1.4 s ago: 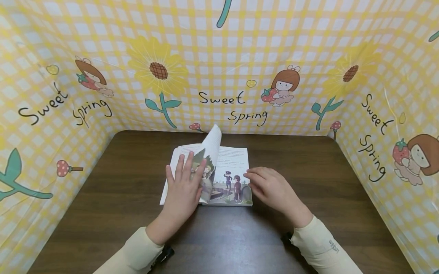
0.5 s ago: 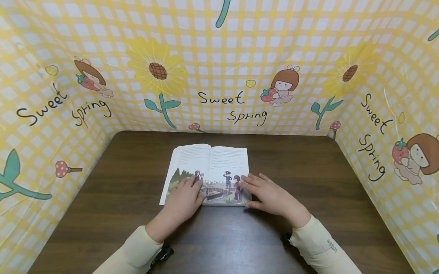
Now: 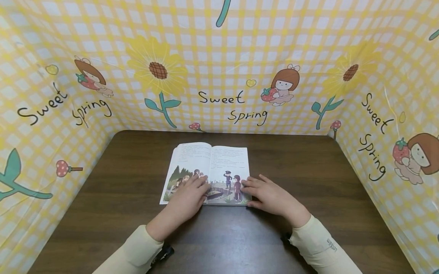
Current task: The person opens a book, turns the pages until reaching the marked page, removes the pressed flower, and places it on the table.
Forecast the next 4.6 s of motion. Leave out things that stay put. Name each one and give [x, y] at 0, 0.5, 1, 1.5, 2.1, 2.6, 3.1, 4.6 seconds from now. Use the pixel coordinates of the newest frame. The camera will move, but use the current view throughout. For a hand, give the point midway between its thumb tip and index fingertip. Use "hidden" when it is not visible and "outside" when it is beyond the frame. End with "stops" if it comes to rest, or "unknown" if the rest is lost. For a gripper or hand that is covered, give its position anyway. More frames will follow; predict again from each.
left hand: [201, 190] [204, 191] [208, 196] [206, 191] [200, 173] [197, 189] [200, 191] [209, 197]
right hand: [237, 196] [242, 195] [237, 186] [240, 176] [241, 176] [239, 184] [235, 195] [243, 195]

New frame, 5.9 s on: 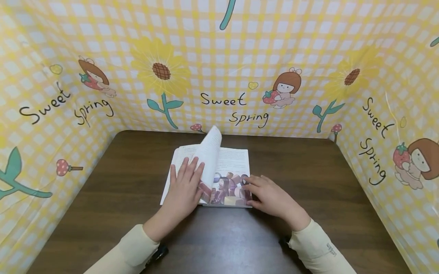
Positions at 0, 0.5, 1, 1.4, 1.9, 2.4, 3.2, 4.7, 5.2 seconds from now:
left hand: [196, 176] [195, 188] [194, 189] [206, 193] [212, 198] [204, 178] [198, 184] [200, 190] [213, 198]
right hand: [238, 194] [236, 198] [236, 198] [243, 198] [240, 188] [243, 177] [238, 187] [242, 199] [242, 189]

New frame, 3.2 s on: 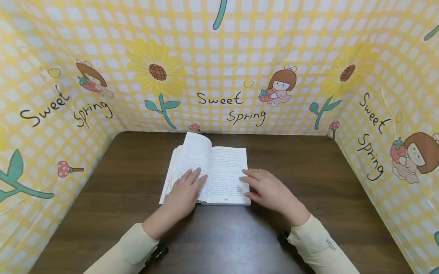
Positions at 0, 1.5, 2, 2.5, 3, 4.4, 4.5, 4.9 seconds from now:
left hand: [196, 183] [198, 188] [211, 197] [208, 187] [198, 177] [191, 188] [192, 187] [196, 187]
right hand: [236, 185] [240, 197] [239, 187] [236, 176] [234, 182] [235, 196] stops

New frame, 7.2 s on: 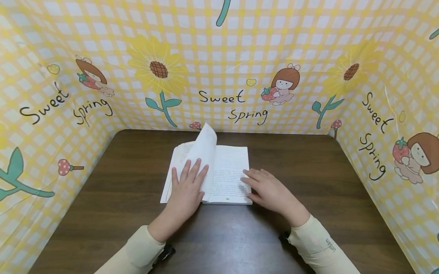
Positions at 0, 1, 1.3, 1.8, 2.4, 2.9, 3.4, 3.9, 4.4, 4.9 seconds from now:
left hand: [199, 179] [201, 189] [201, 189] [206, 193] [208, 195] [205, 182] [201, 174] [203, 179] [201, 186] [201, 187]
right hand: [237, 186] [236, 195] [241, 197] [244, 190] [237, 184] [237, 176] [237, 177] [235, 182] [233, 193] [236, 195]

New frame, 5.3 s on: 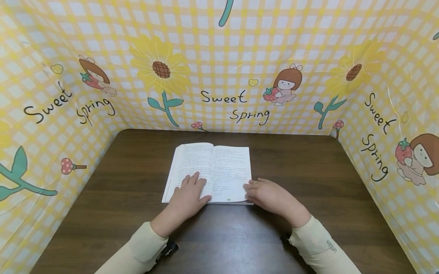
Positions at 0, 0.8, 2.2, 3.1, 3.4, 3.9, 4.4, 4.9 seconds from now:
left hand: [201, 187] [212, 196] [203, 178] [199, 186] [203, 187] [204, 188] [208, 192] [211, 197]
right hand: [242, 198] [242, 188] [238, 185] [236, 191] [236, 194] [241, 196] [246, 189] [239, 184]

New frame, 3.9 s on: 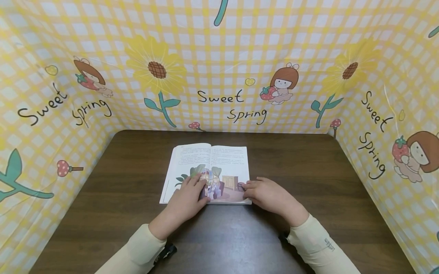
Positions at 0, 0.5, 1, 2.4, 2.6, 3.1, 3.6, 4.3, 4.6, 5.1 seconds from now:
left hand: [201, 189] [206, 192] [209, 197] [201, 179] [200, 181] [196, 187] [198, 187] [204, 190] [208, 194] [207, 195]
right hand: [239, 196] [243, 189] [237, 184] [236, 185] [233, 191] [235, 197] [236, 196] [243, 194] [240, 188] [237, 185]

